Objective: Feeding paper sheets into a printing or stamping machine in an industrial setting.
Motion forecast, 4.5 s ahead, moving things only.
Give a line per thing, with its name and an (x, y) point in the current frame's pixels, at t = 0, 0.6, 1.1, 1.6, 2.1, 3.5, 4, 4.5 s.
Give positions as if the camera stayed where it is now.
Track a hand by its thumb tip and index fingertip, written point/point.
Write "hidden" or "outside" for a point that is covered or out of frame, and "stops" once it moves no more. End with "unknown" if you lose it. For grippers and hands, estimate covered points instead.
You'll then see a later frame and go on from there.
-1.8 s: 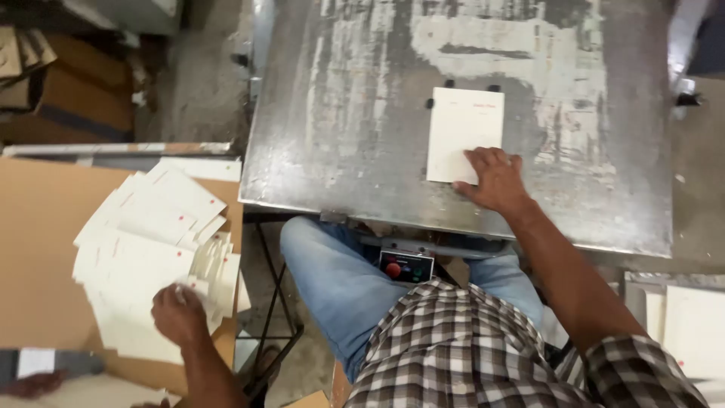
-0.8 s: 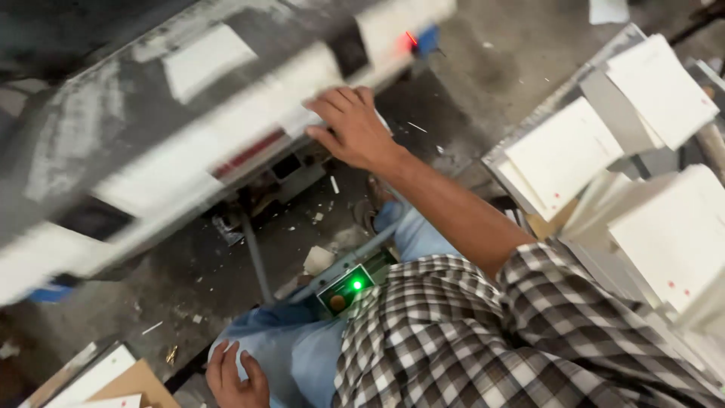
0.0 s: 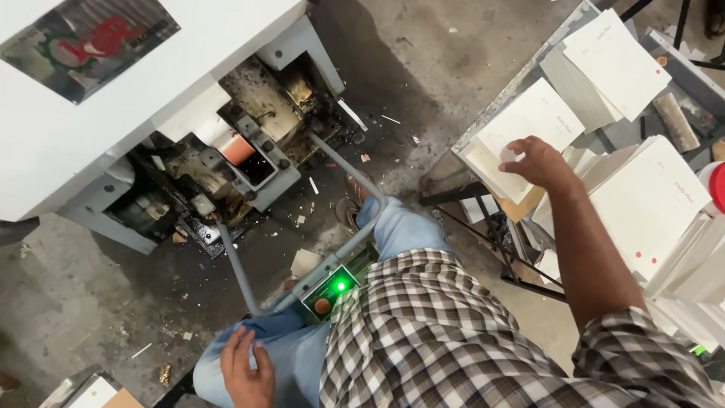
white printed paper sheet: hidden hidden (226, 173) (178, 253) outside outside stops
white printed paper sheet: (532, 134) (528, 129) (560, 85) (309, 144) (257, 171) (228, 154) hidden hidden
left hand: (257, 343)/(251, 333) (253, 321)/(249, 306) (274, 206)/(254, 194) (197, 276)/(193, 269) outside outside unknown
right hand: (502, 169)/(512, 149) (511, 169)/(509, 152) (556, 125)/(547, 120) (344, 173)/(326, 163) (294, 197)/(270, 191) (230, 179)/(229, 151) (424, 151)/(431, 143) (501, 168)/(514, 149)

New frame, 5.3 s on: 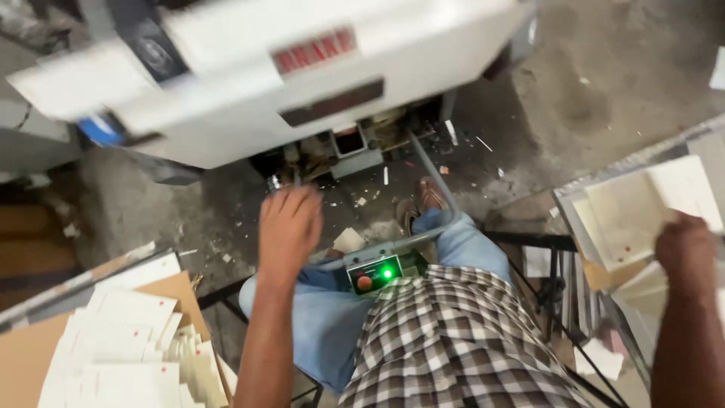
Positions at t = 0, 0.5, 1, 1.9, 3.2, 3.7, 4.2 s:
white printed paper sheet: hidden (358, 137) (168, 251) outside hidden hidden hidden
white printed paper sheet: (687, 197) (625, 110) (370, 144) (352, 145) hidden hidden hidden
white printed paper sheet: hidden (642, 217) (642, 217) (642, 217) (642, 217) (662, 204) (654, 206)
left hand: (317, 208)/(319, 196) (362, 187)/(365, 179) (153, 302)/(150, 291) (182, 400)/(172, 403) unknown
right hand: (674, 229)/(671, 231) (631, 163)/(654, 160) (404, 183)/(388, 166) (379, 187)/(369, 160) (374, 100)/(384, 69) (585, 218)/(612, 210) (601, 232)/(613, 219)

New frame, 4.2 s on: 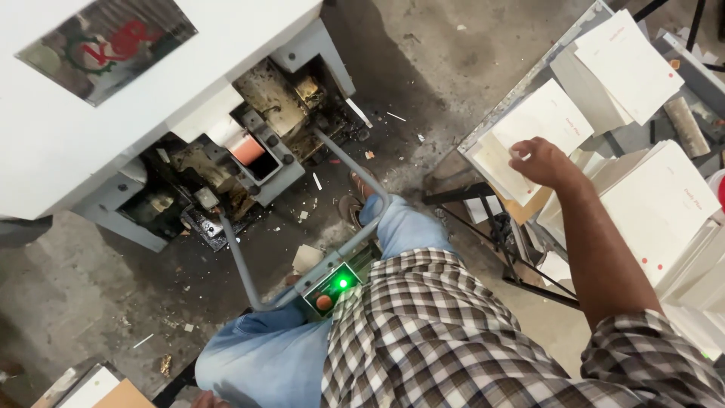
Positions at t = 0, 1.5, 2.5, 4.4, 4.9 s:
white printed paper sheet: (542, 130) (270, 168) (247, 169) hidden hidden
white printed paper sheet: hidden (523, 157) (523, 157) (543, 131) (559, 125)
left hand: (213, 380)/(206, 374) outside outside unknown
right hand: (511, 167)/(518, 151) (325, 186)/(303, 177) (301, 184)/(279, 176) (509, 168)/(523, 151) (549, 163)/(546, 151)

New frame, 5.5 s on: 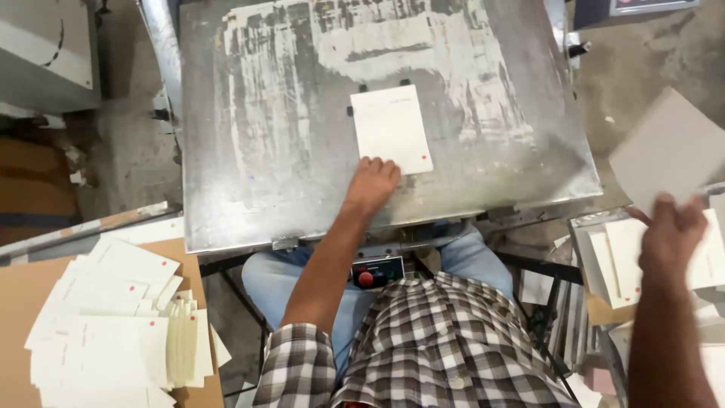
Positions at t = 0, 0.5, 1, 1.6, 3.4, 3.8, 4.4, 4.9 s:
white printed paper sheet: (391, 130) (232, 208) (96, 372) (104, 362) hidden hidden hidden hidden
white printed paper sheet: (668, 153) (403, 149) (380, 138) (381, 141) hidden hidden (408, 93) (383, 167)
white printed paper sheet: (640, 255) (640, 255) (640, 255) (640, 255) (683, 252) (675, 248) outside (481, 120)
left hand: (386, 179)/(389, 169) (206, 250)/(211, 238) (132, 393)/(134, 392) (183, 354)/(185, 334) unknown
right hand: (661, 200)/(671, 192) (431, 192)/(418, 171) (418, 176)/(402, 160) (394, 180)/(398, 151) (614, 269)/(639, 259) (622, 277)/(630, 259) (724, 261)/(719, 258) (505, 180)/(500, 163)

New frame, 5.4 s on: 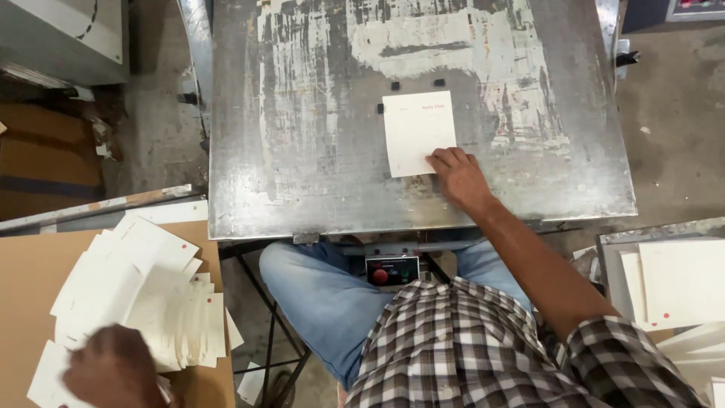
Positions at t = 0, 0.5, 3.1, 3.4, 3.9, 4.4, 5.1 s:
white printed paper sheet: (119, 306) (140, 314) hidden (161, 320) stops
white printed paper sheet: (419, 134) (420, 132) hidden hidden (436, 133) (428, 135) (434, 143)
white printed paper sheet: (685, 282) (685, 282) (705, 273) (724, 272) outside (555, 122) (472, 117)
left hand: (120, 336)/(129, 342) (184, 326)/(180, 330) unknown
right hand: (447, 175)/(432, 158) (442, 174)/(431, 157) (641, 281)/(650, 275) (665, 298)/(672, 286) (719, 252)/(708, 251) (552, 156)/(552, 142) (488, 168)/(483, 150)

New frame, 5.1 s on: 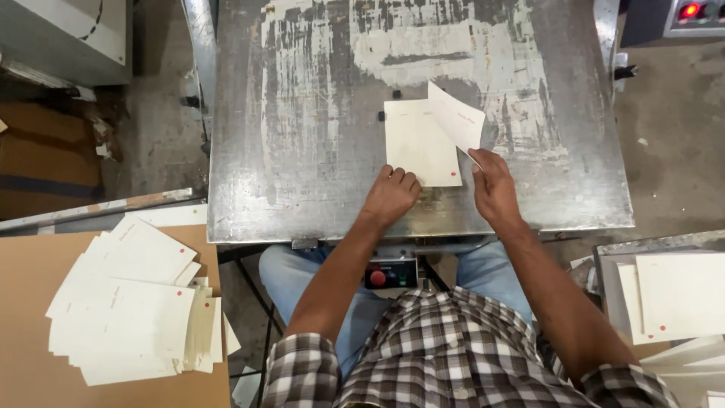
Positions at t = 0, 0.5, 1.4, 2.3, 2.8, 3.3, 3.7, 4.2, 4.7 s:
white printed paper sheet: (420, 144) (70, 289) (134, 255) stops
white printed paper sheet: (457, 119) (431, 129) (422, 136) (419, 157) (419, 182) (417, 179) (422, 180) (450, 142) (420, 147)
left hand: (403, 192)/(407, 188) (130, 233)/(124, 231) (266, 292)/(260, 283) (365, 210)/(345, 183) (370, 193)/(368, 186) (369, 195)/(370, 186) (369, 197)/(372, 192) (382, 206)/(380, 192) (409, 266)/(409, 256)
right hand: (474, 169)/(469, 151) (458, 172)/(450, 162) (441, 176)/(430, 159) (459, 180)/(446, 170) (455, 195)/(454, 188) (453, 195)/(454, 184) (460, 196)/(458, 184) (480, 181)/(474, 176) (454, 185)/(443, 164)

